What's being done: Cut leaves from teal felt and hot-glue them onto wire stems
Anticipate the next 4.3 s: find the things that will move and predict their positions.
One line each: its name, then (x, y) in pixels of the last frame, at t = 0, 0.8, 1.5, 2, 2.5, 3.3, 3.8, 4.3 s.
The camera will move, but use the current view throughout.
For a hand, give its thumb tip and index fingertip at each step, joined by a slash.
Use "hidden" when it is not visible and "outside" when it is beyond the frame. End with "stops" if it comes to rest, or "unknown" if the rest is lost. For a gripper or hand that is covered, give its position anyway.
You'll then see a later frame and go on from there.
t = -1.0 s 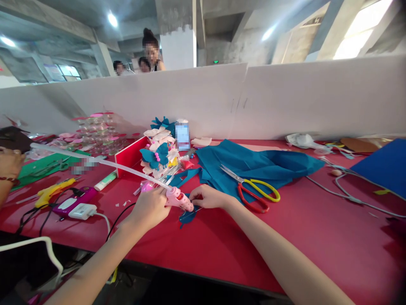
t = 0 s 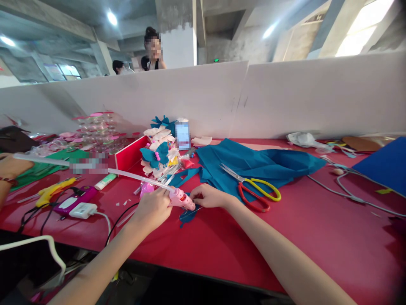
pink hot glue gun: (180, 198) (180, 199) (177, 201) (172, 203) (167, 205) (165, 205) (166, 204) (169, 204)
left hand: (165, 199)/(175, 191) (164, 200)/(175, 191) (161, 202)/(171, 193) (155, 205)/(166, 196) (151, 207)/(159, 200) (148, 208)/(153, 204) (150, 207)/(154, 203) (153, 207)/(158, 201)

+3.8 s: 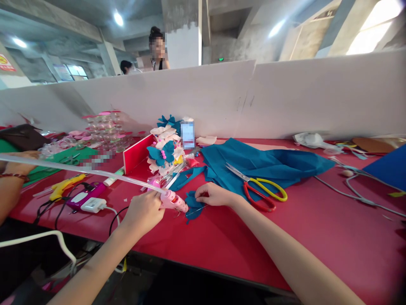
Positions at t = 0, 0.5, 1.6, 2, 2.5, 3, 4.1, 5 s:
pink hot glue gun: (173, 201) (176, 201) (120, 174) (132, 168) stops
thin wire stem: (195, 211) (196, 211) (196, 211) (196, 211) (196, 211) (199, 210) (200, 208) (204, 208)
left hand: (157, 203)/(161, 200) (160, 203)/(165, 198) (126, 180)/(119, 183) (139, 171)/(132, 175) (137, 181)/(126, 176) (189, 208)/(193, 194) (180, 213)/(189, 210) (184, 233)/(191, 214)
right hand: (198, 201)/(195, 204) (198, 201)/(196, 204) (198, 201)/(196, 204) (198, 201)/(196, 204) (198, 201)/(197, 204) (207, 200)/(197, 205) (213, 201)/(197, 206) (212, 201)/(197, 206)

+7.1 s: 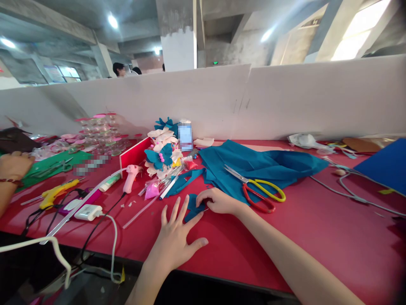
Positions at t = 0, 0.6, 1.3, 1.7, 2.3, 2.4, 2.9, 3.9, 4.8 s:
left hand: (203, 238)/(204, 212) (203, 237)/(197, 204) (169, 216)/(168, 204) (167, 215)/(169, 208) (196, 228)/(199, 215) (196, 229)/(199, 218) (198, 230)/(201, 213) (182, 201)/(184, 197) (168, 186)/(173, 185)
right hand: (212, 204)/(197, 209) (216, 199)/(203, 201) (207, 207)/(206, 208) (209, 207)/(208, 210) (212, 213)/(204, 213) (214, 212)/(204, 212) (217, 205)/(209, 206) (222, 195)/(214, 193) (206, 209)/(206, 212)

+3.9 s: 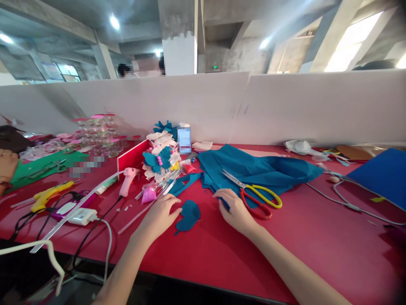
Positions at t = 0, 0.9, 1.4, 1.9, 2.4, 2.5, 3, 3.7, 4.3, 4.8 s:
teal felt leaf: (188, 215) (190, 213) (206, 180) (213, 174) (211, 178) stops
teal felt leaf cutout: hidden hidden hidden hidden hidden hidden (179, 186) (180, 194) (183, 212) (184, 216)
white marker pen: (166, 192) (166, 192) (166, 192) (166, 192) (166, 192) (166, 192) (166, 192) (166, 192) (175, 198) (165, 201)
left hand: (179, 205)/(182, 201) (166, 190)/(171, 189) (166, 190)/(171, 189) (167, 191)/(172, 191) (168, 192)/(173, 191) (170, 193)/(173, 192) (180, 196)/(179, 196) (193, 219)/(188, 201) (166, 202)/(169, 203) (178, 227)/(180, 222)
right hand: (220, 200)/(212, 198) (203, 214)/(203, 217) (218, 175)/(218, 178) (227, 169)/(229, 172) (232, 175)/(232, 177) (233, 178)/(232, 181) (219, 188)/(215, 190) (201, 205)/(193, 196) (199, 215)/(189, 210) (195, 213)/(188, 212)

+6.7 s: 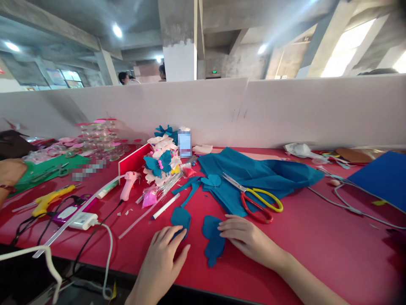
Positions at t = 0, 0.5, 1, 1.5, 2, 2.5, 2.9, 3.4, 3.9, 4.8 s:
teal felt leaf cutout: (181, 219) (181, 223) (179, 223) (179, 223) (179, 223) (179, 223) (182, 225) (190, 225) stops
teal felt leaf cutout: (214, 238) (218, 236) (216, 233) (217, 232) (199, 225) (211, 232) (210, 234) stops
stack of teal felt cutouts: hidden hidden hidden hidden (226, 246) (291, 245) (297, 239) stops
left hand: (184, 244)/(185, 231) (183, 257)/(182, 229) (209, 242)/(215, 244) (208, 239)/(215, 241) (187, 228)/(182, 215) (212, 268)/(215, 240) (181, 246)/(187, 224) (199, 262)/(200, 228) (201, 267)/(196, 223) (192, 274)/(199, 241)
right hand: (228, 236)/(218, 238) (231, 234)/(223, 236) (227, 233)/(222, 238) (229, 232)/(222, 231) (241, 295)/(224, 254) (306, 279)/(290, 247) (229, 269)/(214, 235) (216, 250)/(202, 235) (216, 252)/(202, 235) (212, 245)/(200, 227)

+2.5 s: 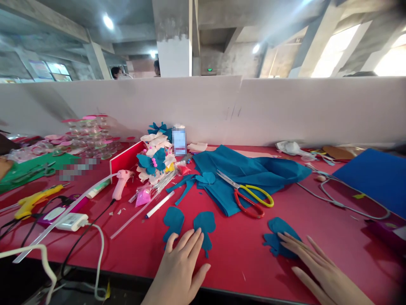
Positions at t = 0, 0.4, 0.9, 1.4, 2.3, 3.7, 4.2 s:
teal felt leaf cutout: (173, 222) (176, 222) (184, 222) (184, 224) stops
left hand: (206, 263)/(208, 236) (175, 243)/(182, 221) (193, 257)/(194, 225) (195, 262)/(190, 220) (186, 269)/(193, 237) (181, 227)/(183, 211) (184, 230)/(190, 218)
right hand: (293, 268)/(279, 240) (222, 263)/(208, 230) (210, 246)/(196, 231) (210, 248)/(196, 232) (206, 241)/(194, 224) (219, 217)/(210, 211) (249, 191)/(251, 185)

